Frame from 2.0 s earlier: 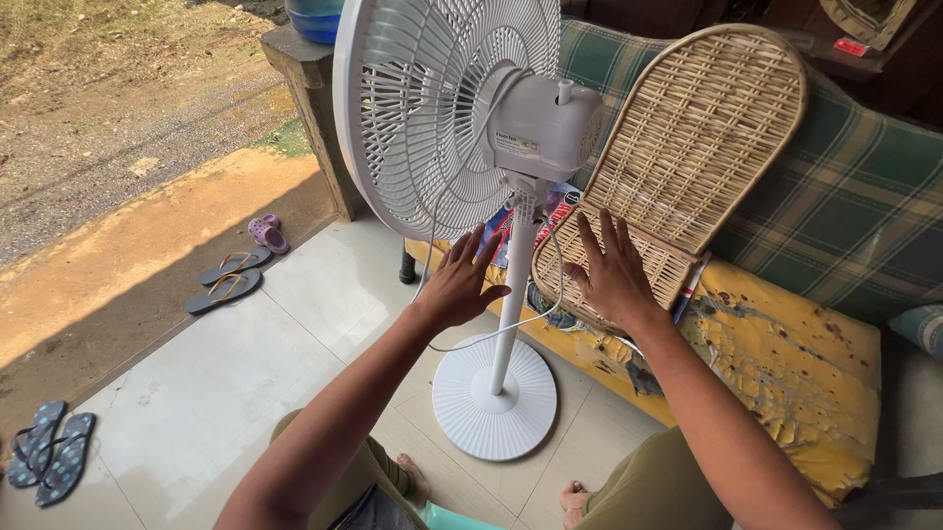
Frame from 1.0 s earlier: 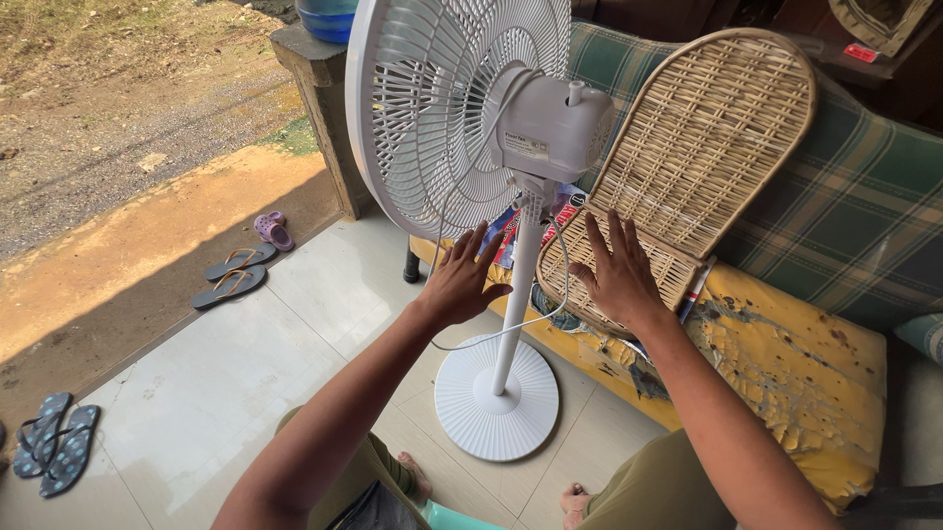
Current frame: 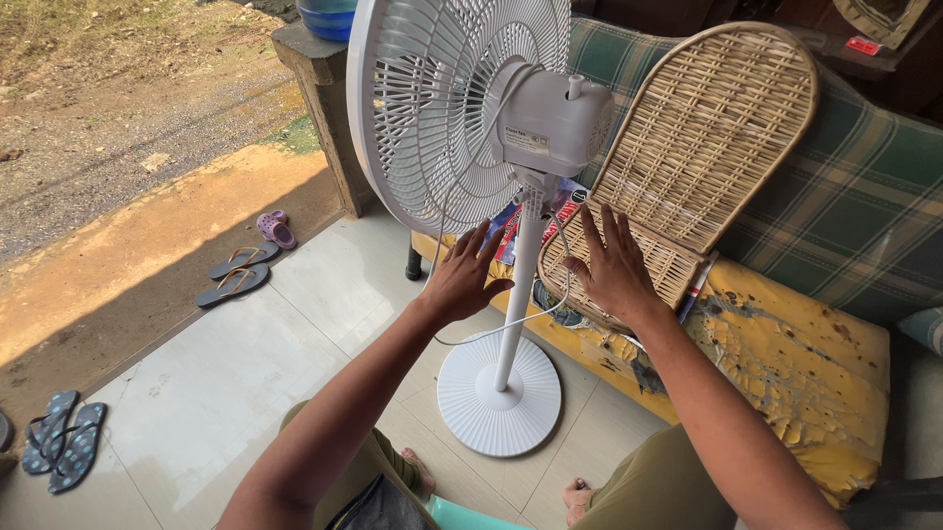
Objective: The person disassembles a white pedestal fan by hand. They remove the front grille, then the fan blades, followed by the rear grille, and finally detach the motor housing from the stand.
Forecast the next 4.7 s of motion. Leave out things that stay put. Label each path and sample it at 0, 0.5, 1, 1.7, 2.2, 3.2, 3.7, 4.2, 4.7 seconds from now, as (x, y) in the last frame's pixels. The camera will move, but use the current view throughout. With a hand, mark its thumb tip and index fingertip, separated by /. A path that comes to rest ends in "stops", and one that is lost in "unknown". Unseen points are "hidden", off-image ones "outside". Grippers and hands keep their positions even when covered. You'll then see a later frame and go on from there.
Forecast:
white pedestal fan: (525, 137) (525, 137) (521, 134) (520, 134) (526, 163) (514, 160) (528, 140) (548, 156) (527, 151)
white front fan grille: (358, 91) (358, 91) (359, 95) (392, 110) (409, 157) (387, 163) (376, 124) (392, 116) (359, 103)
left hand: (513, 287)/(499, 229) (420, 236)/(399, 222) (427, 201)/(362, 155) (444, 240)/(385, 193) (537, 329)/(489, 263) (540, 311)/(452, 250) (455, 283)/(425, 215) (423, 254)/(408, 174) (386, 215)/(350, 171)
right hand: (564, 260)/(587, 209) (550, 247)/(583, 198) (519, 208)/(542, 191) (529, 212)/(540, 187) (524, 209)/(521, 180) (498, 213)/(502, 184) (536, 223)/(558, 191) (534, 238)/(567, 215) (512, 234)/(558, 203)

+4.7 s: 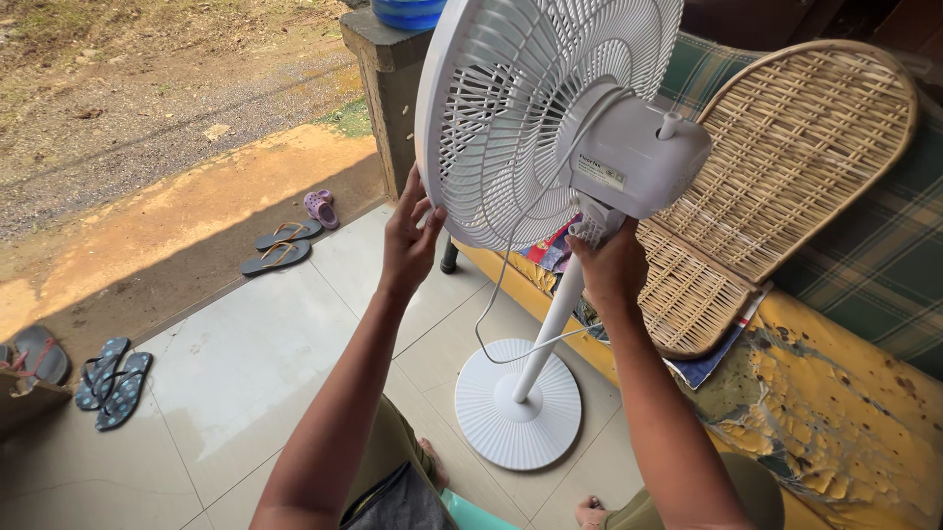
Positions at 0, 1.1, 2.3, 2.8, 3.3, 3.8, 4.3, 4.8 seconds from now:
white pedestal fan: (597, 159) (596, 145) (599, 144) (597, 141) (603, 160) (582, 166) (578, 174) (590, 161)
white front fan grille: (435, 96) (438, 98) (437, 95) (443, 79) (450, 28) outside outside (445, 80)
left hand: (445, 210)/(416, 163) (440, 189)/(419, 148) (438, 188)/(418, 156) (425, 181)/(424, 145) (469, 20)/outside outside outside outside
right hand: (567, 242)/(619, 215) (475, 192)/(476, 169) (475, 177)/(492, 173) (472, 182)/(488, 185) (521, 44)/(527, 17) outside (519, 2)/outside outside

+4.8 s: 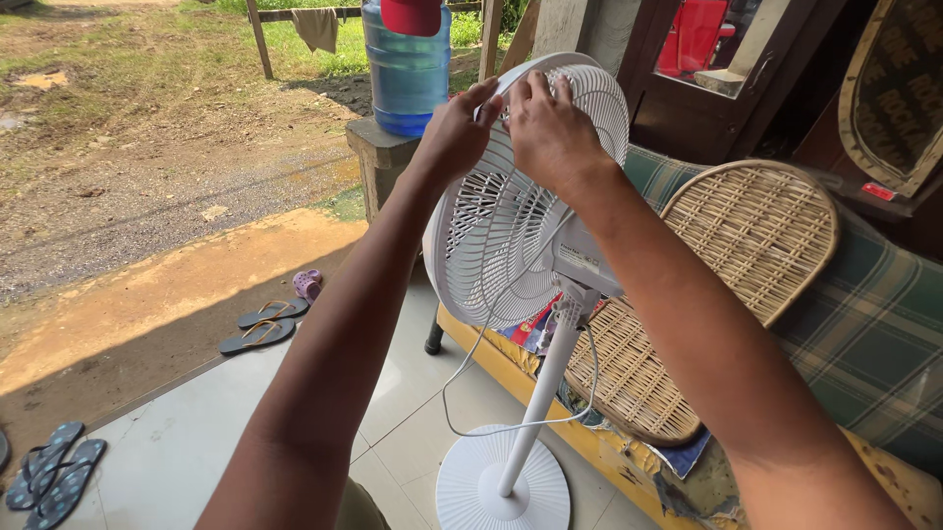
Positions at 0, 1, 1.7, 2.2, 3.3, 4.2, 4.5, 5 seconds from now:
white pedestal fan: (575, 253) (569, 255) (575, 235) (565, 239) (547, 267) (559, 268) (560, 265) (570, 280)
white front fan grille: (449, 184) (450, 180) (439, 175) (431, 171) (645, 198) (661, 202) (665, 204) (684, 227)
left hand: (501, 97)/(495, 76) (487, 97)/(486, 80) (478, 296)/(414, 264) (465, 275)/(422, 251) (496, 297)/(521, 305) (552, 335)/(524, 317) (545, 342)/(531, 327) (512, 329)/(501, 310)
right hand: (511, 126)/(527, 91) (500, 128)/(521, 90) (569, 358)/(572, 311) (538, 334)/(543, 328) (500, 328)/(523, 312) (837, 143)/(838, 137) (766, 124)/(762, 117) (778, 124)/(757, 118)

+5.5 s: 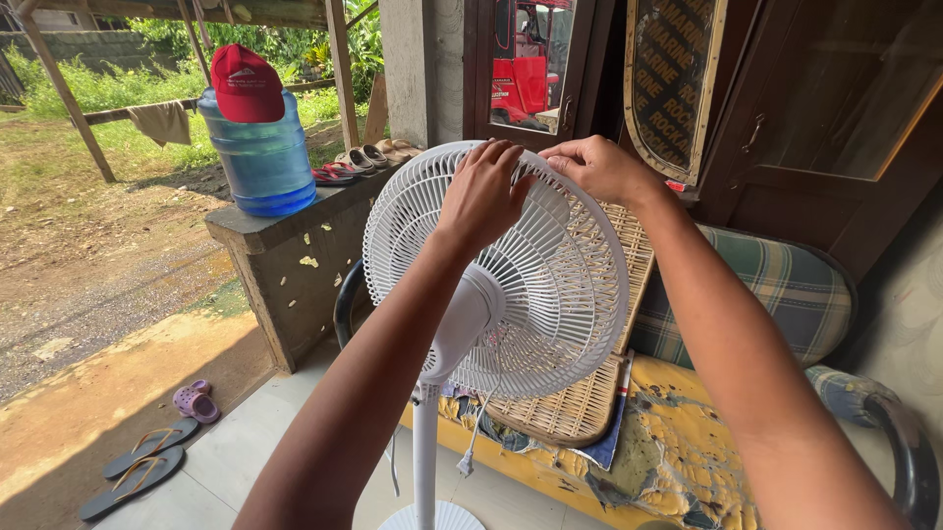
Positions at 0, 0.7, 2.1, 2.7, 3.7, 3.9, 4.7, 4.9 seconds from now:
white pedestal fan: (464, 317) (481, 310) (479, 320) (435, 317) (438, 324) (435, 320) (440, 307) (437, 306)
white front fan grille: (523, 265) (526, 266) (529, 266) (510, 249) (502, 250) (502, 249) (517, 257) (512, 256)
left hand: (532, 178)/(521, 148) (528, 176)/(516, 161) (534, 173)/(517, 150) (608, 311)/(598, 307) (618, 308)/(619, 290) (613, 312)/(618, 291) (571, 379)/(573, 361) (502, 413)/(503, 403)
right hand: (548, 163)/(539, 159) (545, 152)/(534, 147) (631, 238)/(615, 213) (627, 294)/(624, 265) (617, 286)/(621, 267) (625, 278)/(622, 262) (641, 304)/(628, 276) (635, 318)/(618, 288)

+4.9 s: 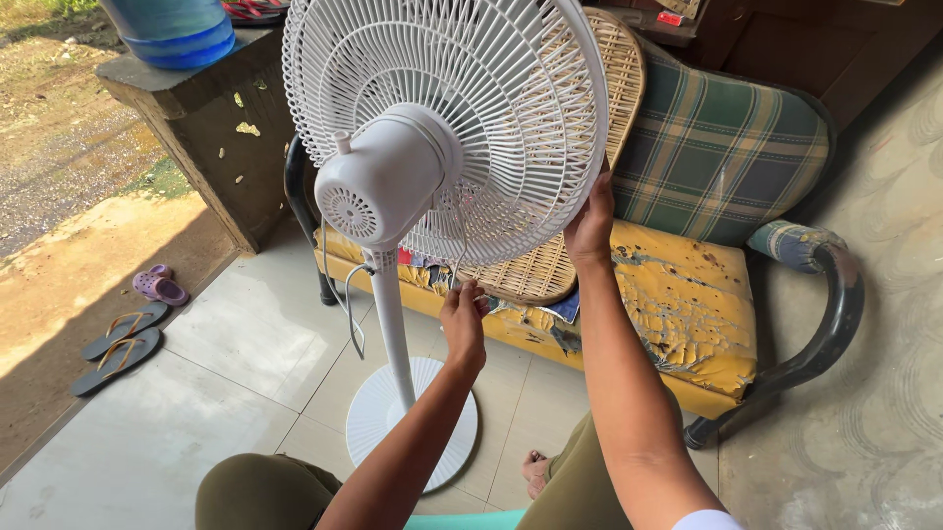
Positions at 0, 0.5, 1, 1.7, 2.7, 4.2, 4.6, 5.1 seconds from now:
white pedestal fan: (390, 180) (398, 180) (396, 182) (398, 180) (398, 176) (412, 181) (411, 179) (425, 189)
white front fan grille: (469, 106) (474, 111) (471, 111) (472, 114) (476, 116) (488, 116) (481, 115) (390, 94)
left hand: (468, 285)/(469, 276) (463, 272)/(457, 263) (459, 266)/(476, 259) (463, 258)/(487, 255) (470, 264)/(467, 267) (350, 310)/(344, 301) (411, 279)/(408, 261) (440, 277)/(410, 260)
right hand: (607, 177)/(590, 145) (523, 258)/(548, 200) (506, 261)/(513, 227) (514, 259)/(511, 236) (513, 259)/(510, 233) (510, 265)/(506, 239) (509, 254)/(504, 232) (489, 207)/(482, 193)

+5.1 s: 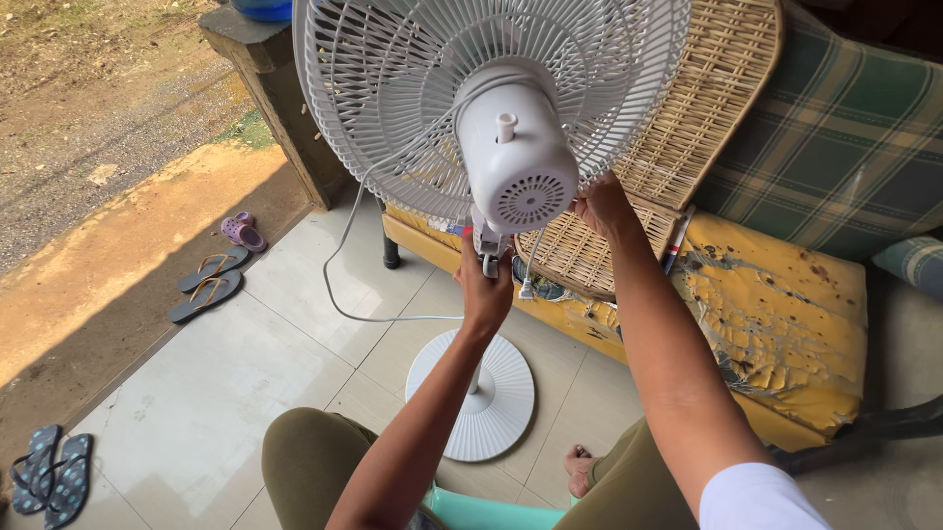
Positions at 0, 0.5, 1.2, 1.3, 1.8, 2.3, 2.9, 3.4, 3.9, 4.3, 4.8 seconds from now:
white pedestal fan: (504, 155) (500, 156) (486, 169) (472, 163) (489, 160) (493, 154) (508, 145) (504, 139) stops
white front fan grille: (479, 44) (410, 70) (408, 82) (390, 80) (381, 85) (234, 80) (243, 113) (257, 113) (252, 105) (249, 113) (270, 118)
left hand: (510, 252)/(480, 230) (488, 288)/(489, 249) (361, 242)/(379, 208) (321, 230)/(368, 201) (320, 214)/(344, 190) (322, 214)/(339, 187) (345, 231)/(352, 206) (340, 217)/(357, 194) (353, 226)/(356, 204) (355, 230)/(349, 207) (350, 227)/(337, 205)
right hand: (572, 180)/(566, 163) (548, 130)/(531, 124) (529, 150)/(510, 149) (528, 159)/(511, 159) (505, 258)/(507, 227) (461, 278)/(474, 268) (547, 281)/(545, 268) (459, 261)/(440, 261) (442, 229)/(431, 215) (442, 232)/(433, 217) (432, 227)/(420, 212)

